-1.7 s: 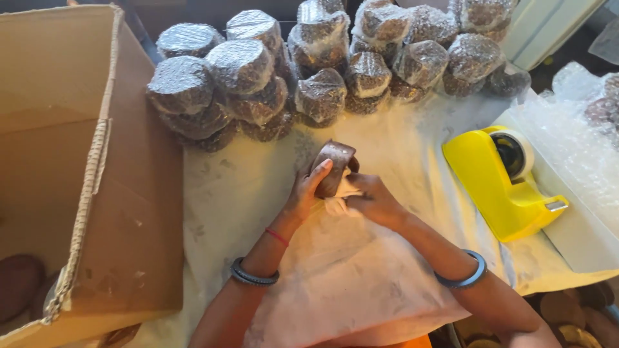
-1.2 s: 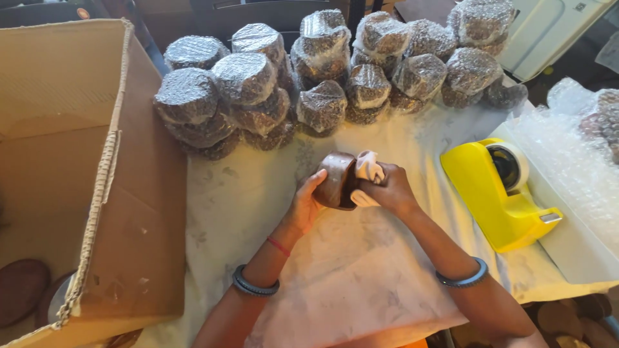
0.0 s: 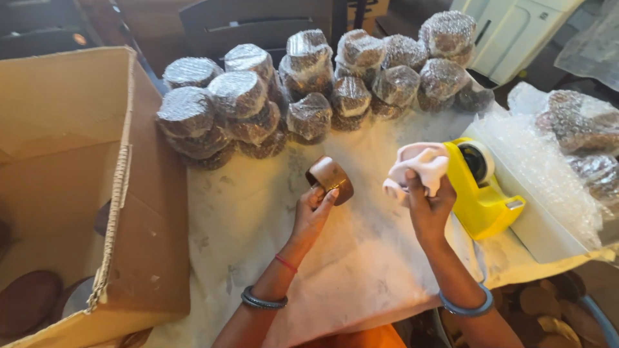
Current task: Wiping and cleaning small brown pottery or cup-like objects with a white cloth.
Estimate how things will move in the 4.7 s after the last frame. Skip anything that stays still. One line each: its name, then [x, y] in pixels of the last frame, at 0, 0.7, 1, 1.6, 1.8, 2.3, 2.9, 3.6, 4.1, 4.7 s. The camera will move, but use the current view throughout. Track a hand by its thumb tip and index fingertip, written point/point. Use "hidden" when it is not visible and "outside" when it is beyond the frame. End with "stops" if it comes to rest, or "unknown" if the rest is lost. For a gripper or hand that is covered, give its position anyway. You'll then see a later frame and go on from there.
brown wooden cup-like holder: [330, 181] [335, 187] [326, 181] [329, 197] [335, 189] [341, 193] [331, 190] [323, 177] [318, 178] [320, 192]
white cloth: [418, 169] [330, 147] [333, 188] [355, 168] [362, 165] [324, 169] [335, 188] [347, 157] [323, 153] [332, 162]
left hand: [334, 193]/[335, 196] [338, 202]/[328, 206] [334, 205]/[334, 197] [348, 220]/[340, 205] [343, 220]/[340, 212] [339, 221]/[344, 216] [338, 220]/[349, 211] [333, 198]/[334, 183] [322, 200]/[320, 192] [330, 219]/[327, 199]
right hand: [405, 182]/[406, 174] [330, 154]/[327, 149] [335, 204]/[340, 182] [354, 175]/[356, 165] [365, 177]/[364, 157] [327, 166]/[327, 172] [343, 214]/[335, 192] [350, 168]/[344, 164] [326, 162]/[323, 152] [326, 180]/[329, 174]

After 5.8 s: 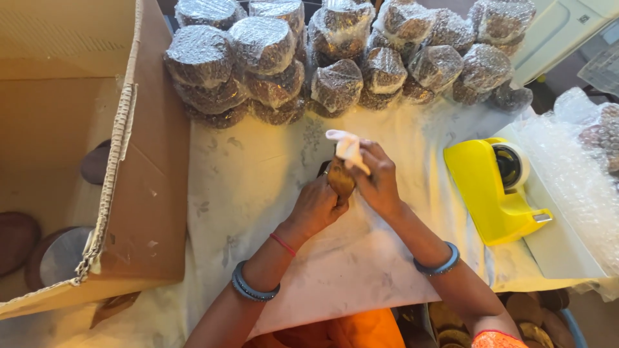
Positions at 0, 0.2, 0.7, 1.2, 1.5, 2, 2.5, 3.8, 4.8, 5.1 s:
white cloth: [348, 150] [328, 169] [353, 146] [342, 155] [344, 154] [359, 145] [345, 155] [338, 162] [392, 153] [392, 153]
left hand: [343, 202]/[338, 198] [344, 200]/[347, 187] [354, 192]/[348, 162] [345, 195]/[342, 179] [351, 195]/[346, 171] [355, 210]/[356, 177] [346, 203]/[345, 183] [347, 205]/[348, 186] [351, 203]/[351, 186] [352, 202]/[350, 188]
right hand: [351, 158]/[348, 149] [335, 194]/[328, 173] [357, 152]/[346, 152] [344, 176]/[340, 154] [356, 161]/[349, 153] [365, 142]/[351, 141] [344, 168]/[341, 154] [352, 170]/[341, 157] [357, 171]/[355, 151] [352, 169]/[352, 161]

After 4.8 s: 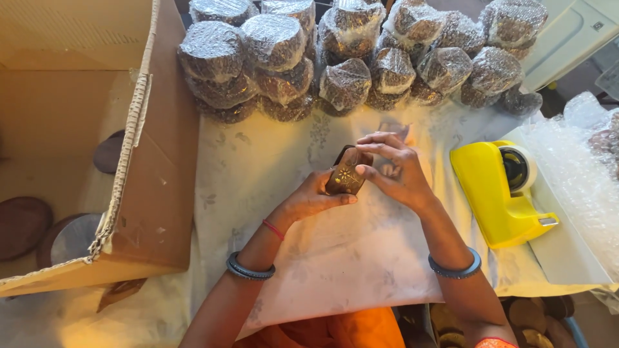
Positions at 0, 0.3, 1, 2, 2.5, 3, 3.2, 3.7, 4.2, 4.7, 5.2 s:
brown wooden cup-like holder: [347, 171] [346, 171] [345, 169] [337, 162] [342, 167] [325, 184] [328, 182] [335, 178] [332, 174] [327, 171] [325, 163]
white cloth: [394, 152] [394, 152] [399, 161] [355, 148] [347, 130] [365, 190] [359, 177] [355, 188] [343, 192] [341, 187] [335, 195]
left hand: [354, 200]/[354, 184] [354, 200]/[353, 186] [350, 197]/[349, 183] [320, 159]/[325, 156] [316, 157]/[322, 152] [288, 149]/[302, 160] [294, 155]/[301, 153] [336, 170]/[323, 138] [319, 158]/[334, 145] [321, 159]/[333, 147] [306, 147]/[331, 149]
right hand: [360, 169]/[359, 149] [355, 167]/[355, 159] [386, 164]/[393, 124] [363, 147]/[358, 142] [366, 148]/[367, 132] [351, 180]/[348, 185] [348, 167]/[343, 171] [348, 170]/[337, 157] [343, 185]/[339, 157] [345, 186]/[343, 166] [344, 194]/[341, 180]

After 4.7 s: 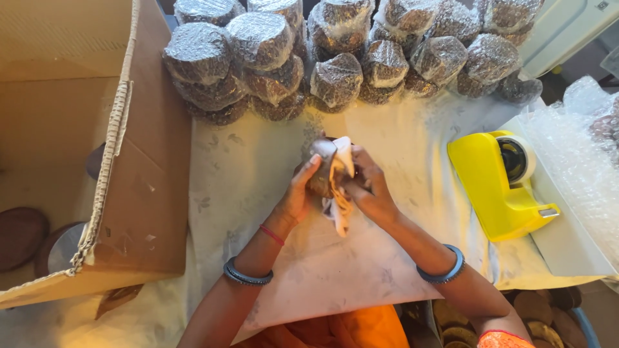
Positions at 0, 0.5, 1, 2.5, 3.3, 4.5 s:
white cloth: [339, 184] [332, 192] [342, 142] [340, 168] [337, 197] [348, 180]
left hand: [317, 156]/[330, 144] [302, 144]/[327, 145] [309, 149]/[328, 146] [318, 152]/[330, 137] [319, 157]/[328, 138] [321, 157]/[325, 132]
right hand: [343, 182]/[340, 162] [341, 191]/[338, 176] [338, 188]/[331, 167] [350, 193]/[335, 179] [331, 191]/[329, 174] [326, 190]/[327, 162]

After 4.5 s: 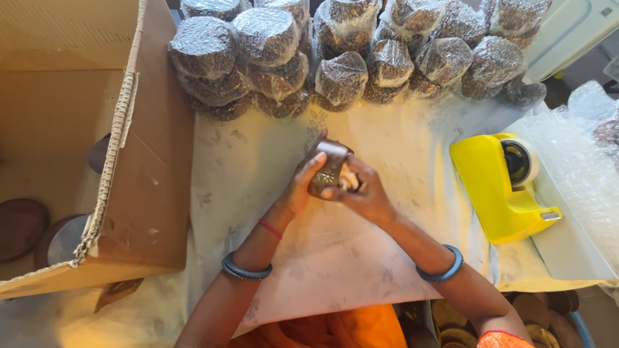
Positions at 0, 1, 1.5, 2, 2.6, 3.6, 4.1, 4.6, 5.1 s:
white cloth: [348, 178] [336, 170] [346, 172] [339, 190] [343, 170] [354, 177] [367, 146] [355, 143] [339, 181]
left hand: [321, 154]/[325, 130] [318, 151]/[326, 131] [323, 155]/[327, 133] [322, 155]/[331, 137] [317, 150]/[339, 139] [323, 156]/[333, 139] [317, 148]/[338, 146] [323, 154]/[340, 153] [313, 148]/[337, 146]
right hand: [327, 188]/[327, 160] [338, 184]/[335, 168] [345, 180]/[343, 157] [336, 189]/[330, 166] [342, 180]/[336, 164] [343, 175]/[337, 160] [367, 163]/[366, 149] [355, 161]/[356, 142] [325, 184]/[328, 169]

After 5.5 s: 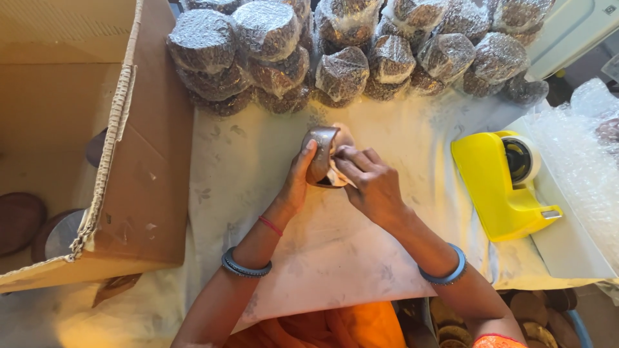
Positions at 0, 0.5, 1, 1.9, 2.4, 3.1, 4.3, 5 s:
brown wooden cup-like holder: [324, 157] [327, 157] [336, 161] [338, 171] [326, 163] [334, 164] [328, 162] [333, 164]
white cloth: [339, 162] [347, 180] [353, 169] [365, 147] [348, 146] [348, 197] [364, 145] [350, 144]
left hand: [309, 142]/[333, 140] [320, 149]/[325, 128] [332, 158]/[323, 126] [332, 156]/[348, 151] [310, 142]/[331, 143] [329, 163]/[331, 128] [310, 142]/[329, 142] [325, 157]/[324, 128]
right hand: [344, 181]/[335, 162] [348, 187]/[333, 177] [347, 187]/[339, 179] [364, 154]/[363, 134] [350, 167]/[346, 144] [340, 191]/[325, 169] [361, 159]/[365, 138] [343, 184]/[340, 165]

